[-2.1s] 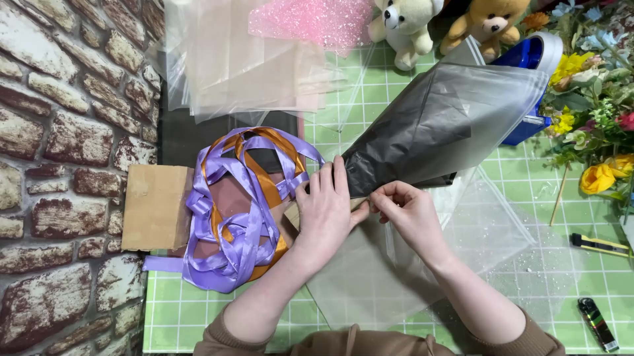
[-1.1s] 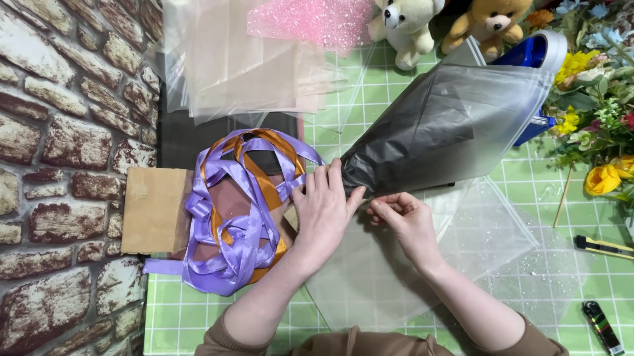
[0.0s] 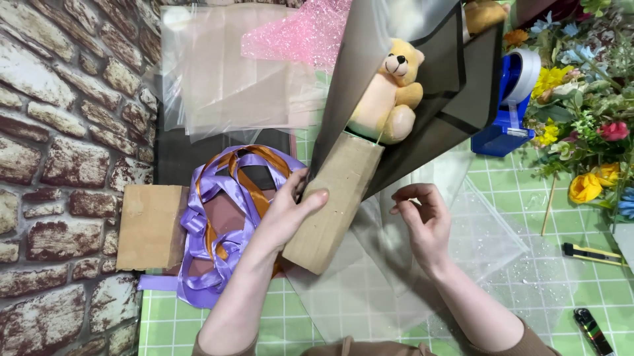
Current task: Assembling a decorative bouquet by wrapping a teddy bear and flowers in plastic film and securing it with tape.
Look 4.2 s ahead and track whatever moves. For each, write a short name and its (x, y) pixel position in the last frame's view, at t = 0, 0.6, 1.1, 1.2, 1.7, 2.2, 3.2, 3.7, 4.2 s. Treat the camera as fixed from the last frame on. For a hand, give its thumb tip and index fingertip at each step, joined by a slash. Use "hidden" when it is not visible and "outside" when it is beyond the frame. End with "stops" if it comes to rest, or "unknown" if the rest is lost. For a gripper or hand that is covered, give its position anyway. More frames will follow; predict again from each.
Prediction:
teddy bear bouquet with cardboard base and dark film wrap: (381, 124) (394, 194) (394, 199) (392, 191) (395, 205) (392, 204) (390, 194) (384, 194) (383, 194)
left hand: (322, 196)/(310, 172) (332, 220)/(329, 200) (327, 216)/(323, 176) (343, 212)/(341, 178) (356, 203)/(354, 199) (345, 196)/(348, 197) (344, 195)/(348, 187) (353, 208)/(350, 184) (359, 238)/(348, 185)
right hand: (401, 198)/(401, 193) (488, 171)/(499, 155) (464, 177)/(486, 135) (456, 175)/(468, 138) (460, 186)/(447, 180) (451, 157)/(451, 142) (403, 255)/(406, 229) (404, 213)/(378, 218) (371, 216)/(382, 222)

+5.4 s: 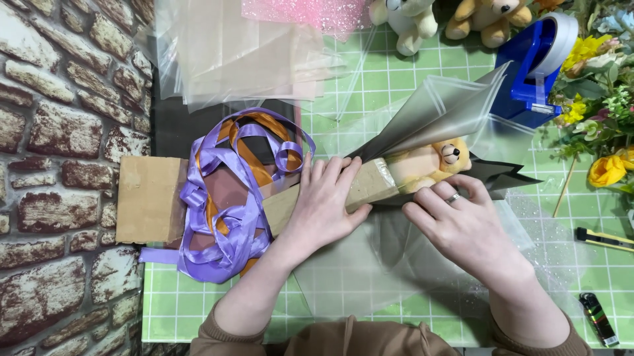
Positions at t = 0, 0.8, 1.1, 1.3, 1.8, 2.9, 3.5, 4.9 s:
teddy bear bouquet with cardboard base and dark film wrap: (398, 170) (399, 167) (400, 165) (397, 168) (398, 168) (401, 168) (402, 159) (400, 156)
left hand: (369, 207)/(358, 159) (372, 210)/(360, 161) (372, 209)/(359, 161) (372, 208)/(358, 161) (374, 208)/(361, 161) (383, 207)/(366, 158) (378, 193)/(351, 150) (376, 198)/(353, 152)
right hand: (427, 192)/(422, 213) (393, 197)/(384, 154) (390, 202)/(382, 151) (401, 202)/(414, 184) (400, 184)/(401, 181) (397, 203)/(387, 152) (494, 167)/(502, 141) (423, 121)/(397, 106)

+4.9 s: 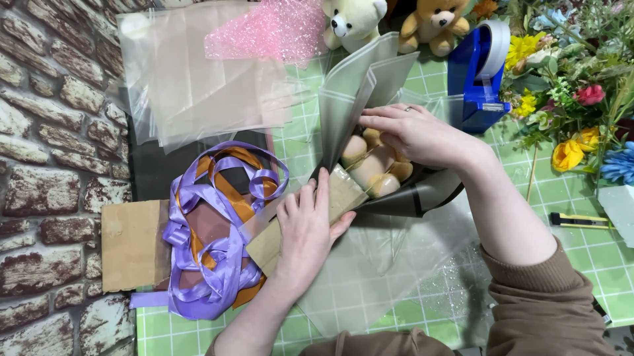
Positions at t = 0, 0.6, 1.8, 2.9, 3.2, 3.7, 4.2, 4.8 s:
right hand: (385, 135)/(359, 124) (445, 128)/(436, 126) (494, 91)/(496, 103) (493, 125)/(494, 129) (493, 125)/(494, 130) (486, 136)/(487, 134) (416, 143)/(429, 100) (351, 152)/(332, 146)

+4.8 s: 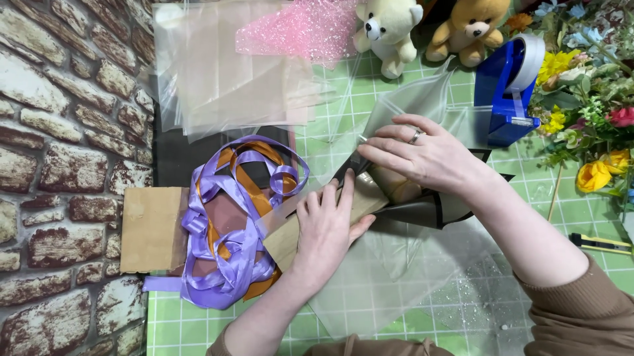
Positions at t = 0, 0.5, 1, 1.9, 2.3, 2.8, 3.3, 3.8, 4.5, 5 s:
right hand: (379, 155)/(361, 147) (370, 167)/(353, 159) (374, 160)/(358, 152) (370, 172)/(341, 163) (367, 166)/(338, 149) (369, 163)/(346, 151) (371, 166)/(343, 166) (373, 166)/(349, 161) (378, 167)/(351, 158) (373, 168)/(348, 154)

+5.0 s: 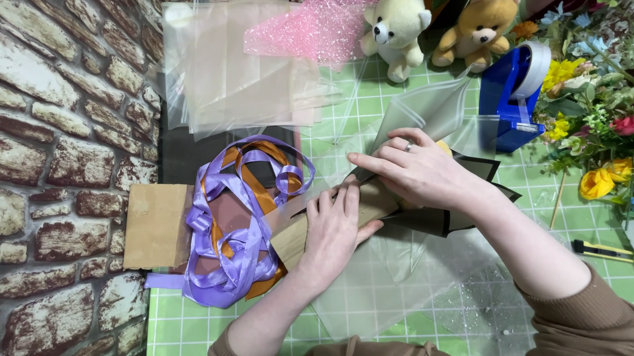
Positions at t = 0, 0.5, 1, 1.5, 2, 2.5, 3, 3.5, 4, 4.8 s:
left hand: (381, 225)/(356, 181) (380, 223)/(361, 182) (382, 226)/(364, 184) (381, 226)/(354, 181) (381, 224)/(361, 187) (381, 224)/(362, 188) (380, 223)/(362, 188) (378, 224)/(364, 192) (379, 226)/(364, 190) (376, 222)/(363, 183)
right hand: (380, 170)/(355, 155) (382, 169)/(359, 151) (388, 177)/(367, 143) (385, 166)/(360, 157) (387, 172)/(375, 141) (376, 181)/(376, 179) (372, 189)/(372, 190) (371, 190)/(371, 191) (372, 192)/(375, 180) (389, 223)/(393, 210)

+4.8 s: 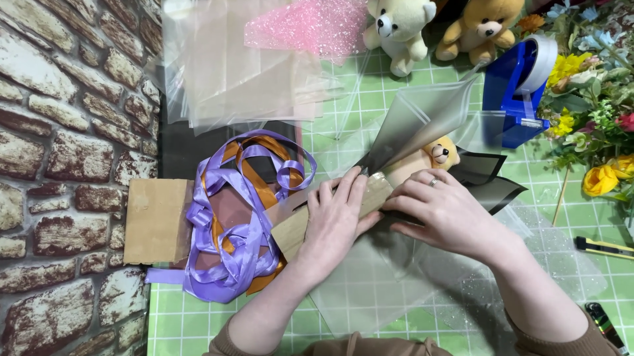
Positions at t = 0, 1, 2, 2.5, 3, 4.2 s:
right hand: (391, 219)/(394, 205) (393, 212)/(395, 211) (396, 211)/(395, 211) (510, 133)/(502, 129) (533, 110)/(533, 115) (563, 142)/(567, 148)

